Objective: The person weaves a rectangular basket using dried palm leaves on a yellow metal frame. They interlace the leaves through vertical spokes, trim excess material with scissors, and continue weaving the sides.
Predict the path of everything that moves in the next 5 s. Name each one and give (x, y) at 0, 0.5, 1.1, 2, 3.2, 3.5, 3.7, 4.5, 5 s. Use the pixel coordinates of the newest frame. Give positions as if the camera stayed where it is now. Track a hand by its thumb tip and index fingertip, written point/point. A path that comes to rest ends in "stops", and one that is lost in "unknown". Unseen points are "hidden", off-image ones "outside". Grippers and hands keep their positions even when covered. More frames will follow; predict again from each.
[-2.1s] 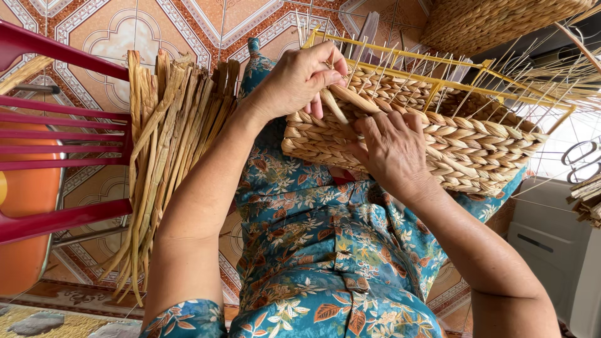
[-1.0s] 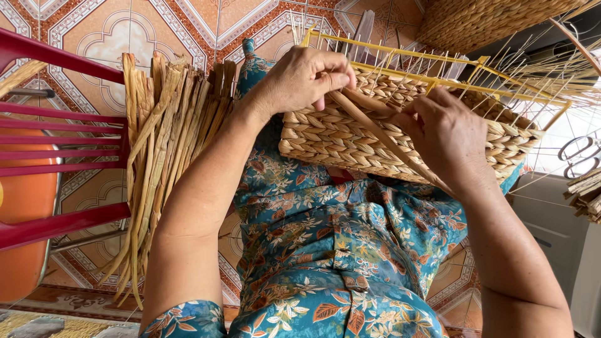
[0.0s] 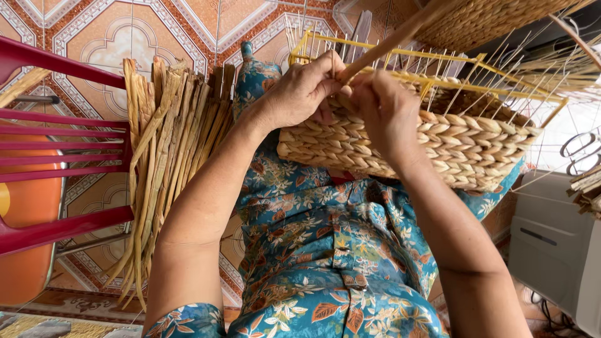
short dried leaf strand: (349, 101) (396, 144) (380, 119) (398, 102) (393, 110) (391, 112) (389, 115) (400, 145) (399, 127)
short dried leaf strand: (399, 38) (392, 108) (389, 111) (396, 156) (444, 108) (460, 92) (400, 89) (406, 115) (416, 120)
left hand: (339, 84)/(342, 83) (364, 89)/(366, 88) (359, 88)/(361, 89) (361, 97)/(371, 97) (369, 92)/(377, 93) (375, 92)/(377, 88) (373, 92)/(374, 88) (391, 92)/(391, 101) (390, 100)/(392, 98)
right hand: (354, 80)/(349, 80) (391, 124)/(407, 109) (396, 151)/(405, 155) (409, 109)/(429, 99) (399, 91)/(405, 94) (408, 109)/(408, 108) (401, 87)/(396, 88) (416, 132)/(426, 126) (407, 141)/(411, 132)

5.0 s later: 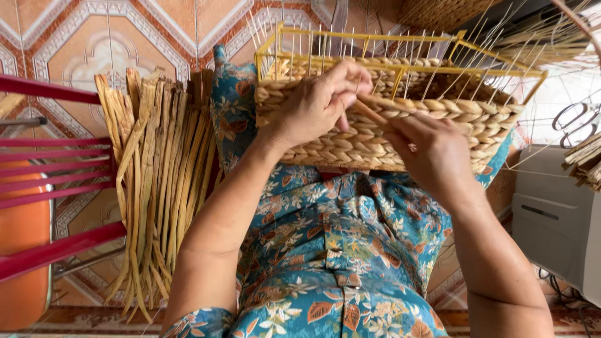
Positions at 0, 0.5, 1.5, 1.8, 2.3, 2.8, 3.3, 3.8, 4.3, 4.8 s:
woven basket on yellow metal frame: (391, 103) (391, 102) (385, 101) (388, 103) (385, 101) (384, 104) (380, 102) (378, 102) (378, 99) (380, 104)
short dried leaf strand: (374, 115) (376, 67) (398, 101) (395, 104) (389, 108) (396, 117) (406, 126) (406, 91) (423, 92) (423, 99)
short dried leaf strand: (390, 105) (373, 105) (390, 113) (389, 64) (404, 80) (415, 93) (414, 99) (407, 102) (402, 105) (418, 129)
left hand: (360, 87)/(363, 85) (354, 85)/(354, 88) (374, 88)/(377, 77) (385, 123)/(372, 115) (384, 82)/(381, 80) (378, 87)/(377, 87) (368, 113)/(391, 98) (388, 88)/(389, 87) (393, 73)/(394, 75) (367, 91)/(377, 75)
right hand: (382, 127)/(386, 118) (379, 81)/(378, 78) (408, 129)/(420, 127) (387, 90)/(391, 81) (404, 70)/(398, 58) (440, 88)/(442, 85) (433, 134)/(435, 110) (402, 93)/(398, 87) (410, 96)/(422, 78) (450, 105)/(455, 101)

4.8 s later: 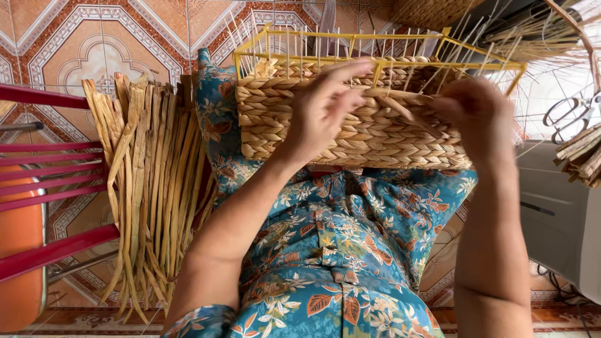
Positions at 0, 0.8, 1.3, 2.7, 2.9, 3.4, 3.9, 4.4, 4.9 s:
woven basket on yellow metal frame: (370, 103) (351, 109) (366, 99) (357, 105) stops
short dried leaf strand: (413, 98) (408, 116) (408, 116) (413, 108) hidden hidden hidden hidden hidden
short dried leaf strand: (409, 116) (409, 116) (409, 116) (393, 125) (392, 124) (384, 122) (386, 130) (413, 89) (407, 100)
long dried leaf strand with bent tip: (122, 146) (122, 146) (111, 166) (537, 136) (480, 132) (480, 139) (482, 124) (507, 133) (417, 161)
left hand: (357, 91)/(365, 75) (236, 108)/(239, 83) (125, 138)/(115, 140) (373, 102)/(370, 91) (378, 100)/(376, 91) (365, 117)/(363, 112) (378, 96)/(373, 90) (389, 98)/(384, 97) (393, 91)/(392, 95)
right hand: (441, 102)/(446, 98) (486, 144)/(476, 122) (486, 137)/(472, 138) (479, 132)/(486, 122) (399, 106)/(400, 100) (384, 110)/(390, 92) (392, 113)/(409, 111) (428, 99)/(425, 78) (404, 108)/(417, 96)

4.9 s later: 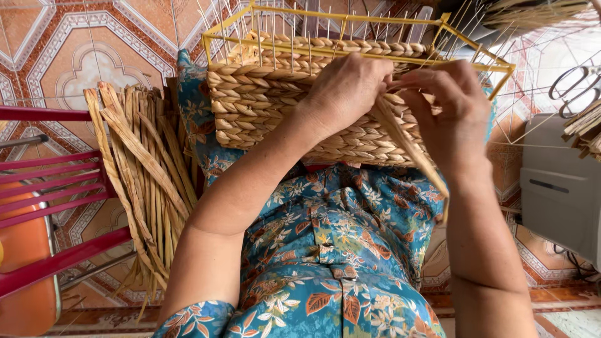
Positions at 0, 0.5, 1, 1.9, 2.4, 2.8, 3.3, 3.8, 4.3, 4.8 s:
short dried leaf strand: (399, 86) (412, 91) hidden hidden hidden hidden hidden hidden hidden hidden
long dried leaf strand with bent tip: (413, 150) (411, 158) (398, 139) stops
wide dried leaf strand: hidden hidden (123, 146) (423, 144) (87, 149) (129, 187) (129, 187) (129, 187) (129, 187) hidden
thin dried leaf strand: hidden hidden hidden hidden hidden (159, 138) (51, 139) (335, 170) (358, 169) (516, 260)
left hand: (385, 77)/(384, 82) (391, 73)/(394, 74) (138, 145)/(122, 157) (356, 186)/(354, 170) (92, 168)/(87, 160) (189, 155)/(177, 155) (66, 148)/(64, 143) (191, 142)/(178, 139) (189, 180)/(171, 167) (94, 151)/(78, 135)
right hand: (396, 96)/(408, 82) (419, 102)/(435, 101) (462, 114)/(463, 110) (488, 117)/(467, 125) (442, 121)/(435, 117) (415, 122)/(408, 121) (389, 127)/(380, 120) (435, 132)/(423, 136) (456, 123)/(440, 122) (512, 138)/(510, 131)

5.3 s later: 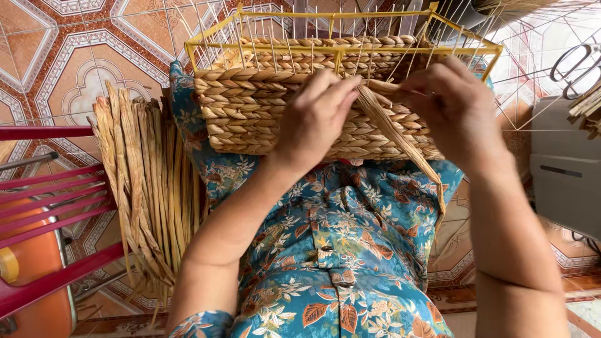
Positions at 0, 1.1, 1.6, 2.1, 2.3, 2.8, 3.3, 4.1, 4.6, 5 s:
long dried leaf strand with bent tip: (406, 146) (395, 154) (370, 106) (510, 66) (457, 50) (397, 128) (401, 176) (461, 146) (510, 122) (409, 161)
long pale dried leaf strand: (385, 87) (486, 108) (488, 124) (504, 134) (494, 152) (485, 47) (422, 95) (543, 85) (499, 32) (502, 65)
left hand: (361, 92)/(361, 80) (363, 79)/(354, 73) (367, 74)/(364, 67) (386, 81)/(376, 85) (377, 75)/(368, 75) (367, 69)/(376, 64) (391, 84)/(400, 79) (392, 85)/(394, 84) (389, 80)/(386, 78) (395, 76)/(396, 74)
right hand: (398, 93)/(402, 85) (374, 88)/(391, 82) (372, 119)/(382, 104) (397, 87)/(397, 83) (393, 92)/(395, 88) (411, 77)/(413, 78) (435, 97)/(453, 95) (421, 100)/(415, 95) (421, 82)/(424, 81) (412, 89)/(407, 87)

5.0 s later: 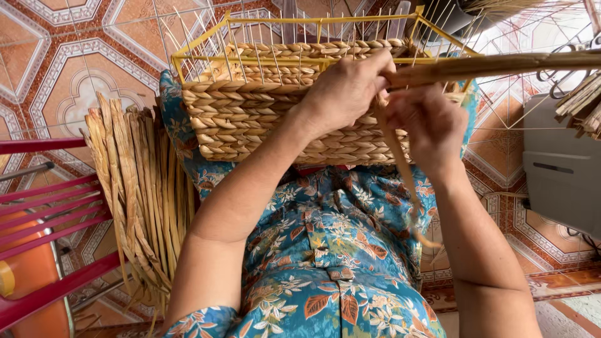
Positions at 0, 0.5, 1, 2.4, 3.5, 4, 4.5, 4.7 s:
woven basket on yellow metal frame: (324, 93) (314, 93) (313, 96) (310, 92) stops
long dried leaf strand with bent tip: (402, 164) (412, 164) hidden (480, 81) hidden hidden (426, 175) (433, 177)
long pale dried leaf strand: (488, 66) (538, 172) (508, 108) (392, 110) (437, 110) (494, 52) (480, 99) (480, 107)
left hand: (384, 80)/(385, 77) (368, 83)/(380, 63) (381, 83)/(374, 58) (387, 82)/(387, 86) (402, 86)/(403, 85) (403, 85)/(401, 85) (414, 87)/(417, 89) (424, 85)/(432, 80)
right hand: (399, 94)/(395, 92) (420, 98)/(443, 94) (440, 110)/(449, 101) (410, 101)/(412, 100) (439, 123)/(444, 121) (419, 87)/(420, 81) (456, 116)/(479, 89) (453, 111)/(469, 107)

